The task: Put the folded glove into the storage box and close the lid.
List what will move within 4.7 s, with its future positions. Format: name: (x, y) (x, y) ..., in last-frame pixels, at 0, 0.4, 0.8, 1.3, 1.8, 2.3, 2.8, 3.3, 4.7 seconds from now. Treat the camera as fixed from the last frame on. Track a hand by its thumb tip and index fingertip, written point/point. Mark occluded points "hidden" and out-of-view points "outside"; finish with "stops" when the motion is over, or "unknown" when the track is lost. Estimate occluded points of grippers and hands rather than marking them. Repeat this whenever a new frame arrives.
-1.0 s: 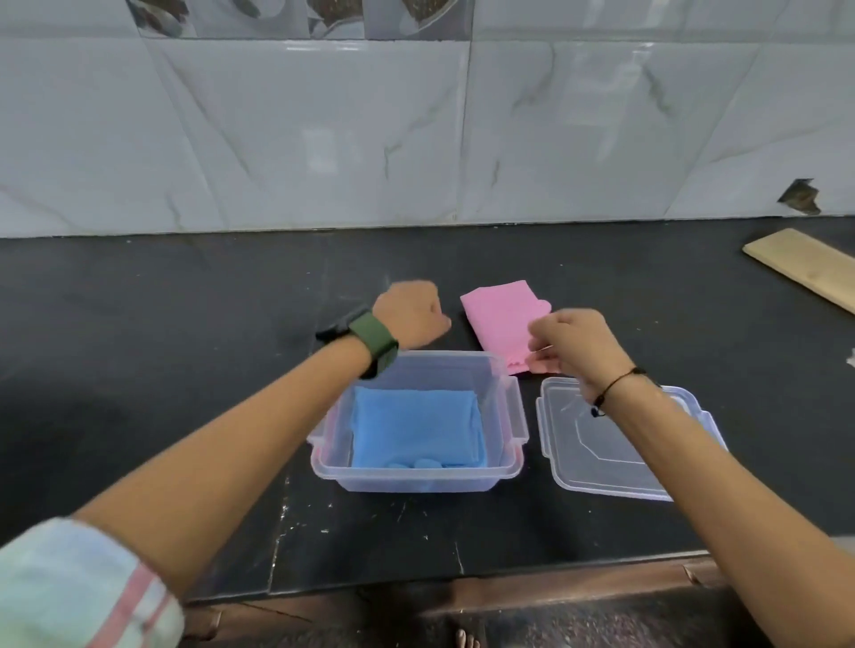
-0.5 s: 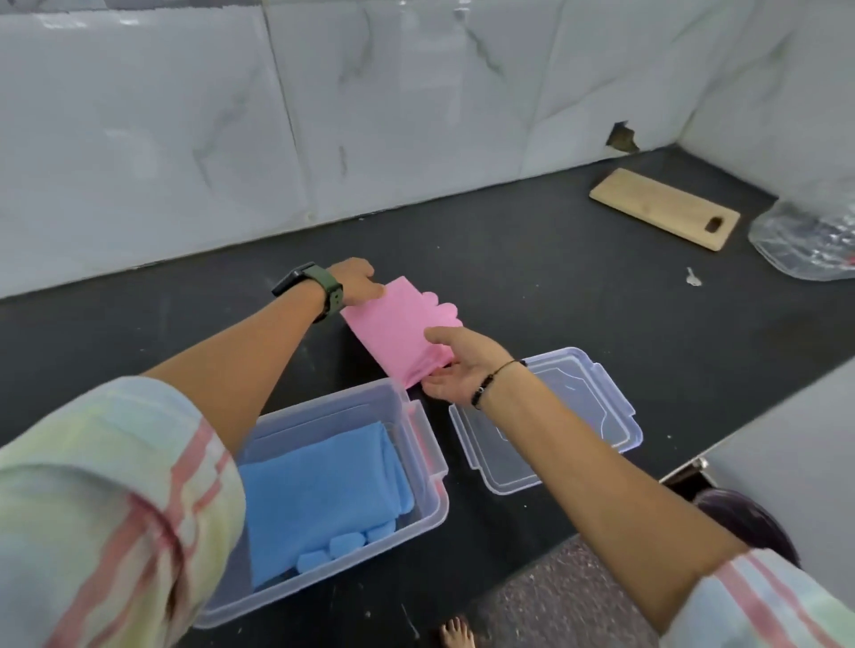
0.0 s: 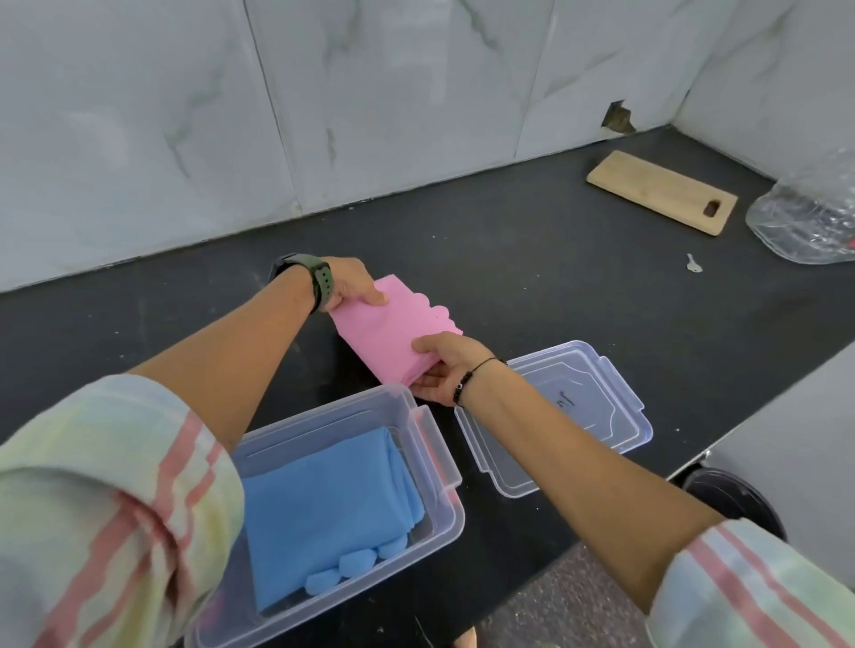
folded pink glove: (394, 330) (328, 291) (279, 490) (310, 463) (323, 487) (332, 507) (334, 499) (315, 489) (315, 489)
clear plastic box lid: (558, 414) (558, 414) (558, 414) (558, 414) (558, 414) (558, 414) (558, 414) (558, 414) (493, 456)
left hand: (383, 304)/(377, 307) (290, 258)/(314, 260) (210, 526)/(239, 482) (259, 490)/(267, 457) (268, 499)/(220, 422) (317, 539)/(336, 464) (323, 532)/(322, 455) (441, 478)/(461, 433) (311, 450)/(337, 413)
right hand: (404, 351)/(411, 350) (369, 301)/(358, 275) (350, 461)/(317, 458) (357, 441)/(339, 434) (357, 476)/(331, 382) (341, 467)/(325, 431) (354, 522)/(314, 449) (513, 398)/(474, 395) (620, 371)/(610, 368)

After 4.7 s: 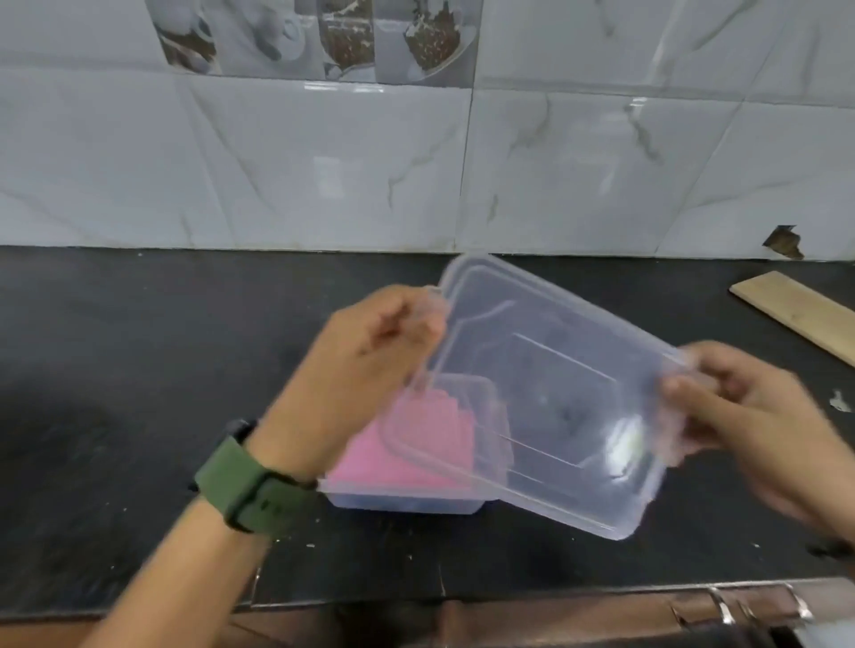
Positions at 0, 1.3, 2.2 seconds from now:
clear plastic box lid: (541, 394) (415, 432) (408, 417)
left hand: (450, 312)/(460, 317) (301, 393)/(315, 407) (306, 382)/(323, 407)
right hand: (662, 388)/(656, 387) (486, 374)/(491, 400) (487, 359)/(479, 381)

